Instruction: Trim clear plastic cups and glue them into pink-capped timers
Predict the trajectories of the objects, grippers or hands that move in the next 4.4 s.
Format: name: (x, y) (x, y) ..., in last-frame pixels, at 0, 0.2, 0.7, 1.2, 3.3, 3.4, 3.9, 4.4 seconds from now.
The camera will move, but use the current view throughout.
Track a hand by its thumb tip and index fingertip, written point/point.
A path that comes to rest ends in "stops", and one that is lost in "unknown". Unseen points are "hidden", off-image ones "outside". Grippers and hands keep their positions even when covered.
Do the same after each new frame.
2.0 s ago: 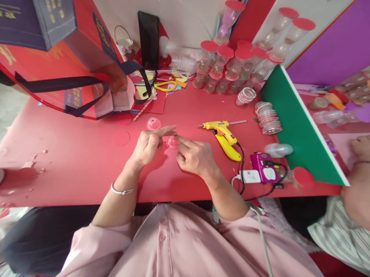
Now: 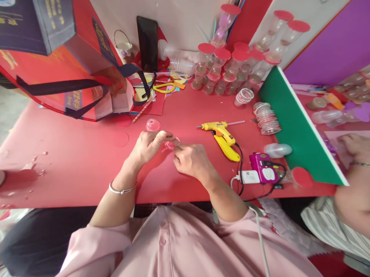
left hand: (166, 131)/(173, 139) (166, 131)/(173, 139) (165, 130)/(172, 137) (164, 135)/(166, 131) (218, 243)/(212, 238) (220, 242)/(218, 240) (167, 149)/(165, 141) (176, 146)/(177, 140)
right hand: (178, 155)/(175, 154) (178, 155)/(176, 154) (179, 153)/(176, 155) (180, 153)/(174, 152) (179, 148)/(172, 151) (179, 148)/(171, 151) (195, 139)/(183, 133) (199, 136)/(188, 128)

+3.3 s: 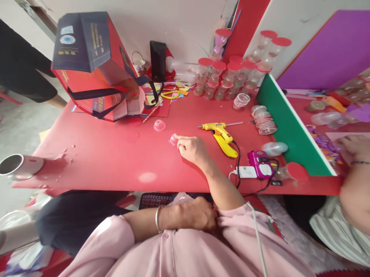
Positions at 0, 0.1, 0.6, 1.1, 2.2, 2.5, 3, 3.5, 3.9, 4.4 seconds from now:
clear plastic dome with pink cap: (175, 140) (174, 141) (178, 140) (177, 141) (175, 133) (175, 131) (177, 140) stops
left hand: (216, 232)/(211, 227) (218, 230)/(216, 229) (171, 143)/(170, 137) (179, 142)/(180, 137) (175, 137)/(176, 128) (175, 135)/(173, 125) (177, 142)/(178, 134) (171, 142)/(179, 136) (163, 140)/(178, 137) (164, 141)/(179, 137)
right hand: (182, 144)/(175, 147) (181, 144)/(175, 146) (195, 135)/(185, 130) (199, 133)/(189, 126) (195, 129)/(192, 123) (190, 129)/(188, 126) (185, 136)/(181, 133) (183, 145)/(176, 141) stops

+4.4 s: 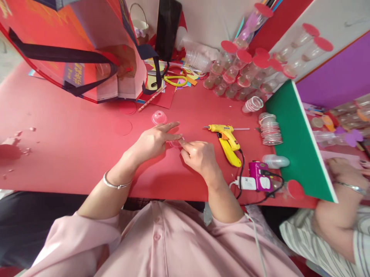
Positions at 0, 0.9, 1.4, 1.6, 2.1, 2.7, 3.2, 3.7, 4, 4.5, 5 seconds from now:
left hand: (164, 139)/(182, 137) (165, 140)/(181, 136) (163, 139)/(181, 136) (163, 139)/(181, 135) (164, 139)/(181, 136) (166, 140)/(181, 136) (165, 140)/(180, 136) (166, 140)/(181, 136) (166, 141)/(181, 136) (165, 142)/(181, 135) (171, 144)/(181, 136)

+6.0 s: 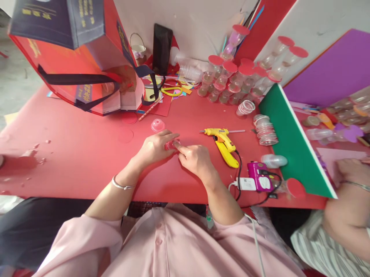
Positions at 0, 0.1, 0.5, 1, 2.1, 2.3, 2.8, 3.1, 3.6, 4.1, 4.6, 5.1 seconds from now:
clear plastic dome with pink cap: (172, 145) (172, 145) (171, 144) (171, 143) (170, 144) (170, 145) (171, 145) (171, 144) (169, 141) (161, 139) (161, 138) (160, 141)
yellow hot glue gun: (223, 140) (223, 140) (223, 140) (223, 140) (223, 140) (223, 140) (223, 140) (223, 140) (223, 140) (223, 140) (220, 137) (217, 134)
left hand: (173, 147)/(178, 136) (174, 147)/(178, 136) (173, 147)/(178, 135) (171, 144)/(176, 132) (170, 145)/(177, 136) (170, 147)/(178, 132) (170, 147)/(179, 134) (171, 146)/(178, 136) (171, 145)/(177, 130) (165, 141)/(167, 128) (164, 135)/(165, 131) (170, 141)/(171, 142)
right hand: (181, 151)/(173, 143) (181, 151)/(173, 143) (181, 151)/(173, 142) (181, 151)/(172, 141) (180, 152)/(171, 141) (180, 153)/(170, 141) (179, 152)/(171, 141) (180, 152)/(170, 141) (179, 152)/(170, 138) (184, 147)/(176, 134) (218, 149)/(230, 136) (215, 145)/(229, 132)

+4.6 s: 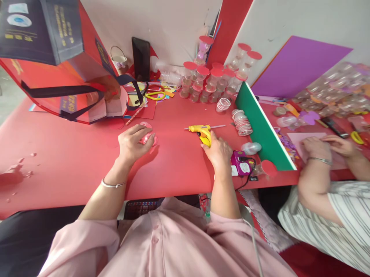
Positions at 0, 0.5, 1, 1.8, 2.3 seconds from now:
yellow hot glue gun: (203, 133) (201, 130) (243, 122) (269, 121) (259, 123)
left hand: (151, 135)/(152, 132) (157, 140)/(158, 142) (188, 126)/(173, 111) (213, 120)/(209, 109) (221, 129)/(219, 118)
right hand: (203, 144)/(212, 131) (200, 140)/(211, 128) (231, 139)/(255, 123) (252, 143)/(286, 127) (245, 143)/(277, 126)

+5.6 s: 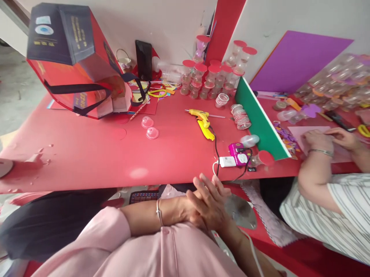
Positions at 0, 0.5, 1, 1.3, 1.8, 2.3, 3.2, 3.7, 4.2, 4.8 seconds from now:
clear plastic dome with pink cap: (152, 133) (152, 133) (152, 133) (152, 133) (151, 131) (149, 133) (153, 135) (143, 123) (109, 112) (85, 108)
clear plastic dome with pink cap: (147, 122) (147, 122) (147, 122) (147, 122) (147, 122) (148, 122) (171, 122) (156, 130) (129, 118) (111, 115)
right hand: (191, 214)/(185, 195) (191, 215)/(186, 205) (188, 190)/(189, 173) (211, 150)/(214, 140) (157, 105)/(155, 104) (147, 118)/(142, 112) (168, 122)/(169, 112) (152, 134)/(153, 115) (150, 132)/(164, 119) (140, 145)/(152, 127)

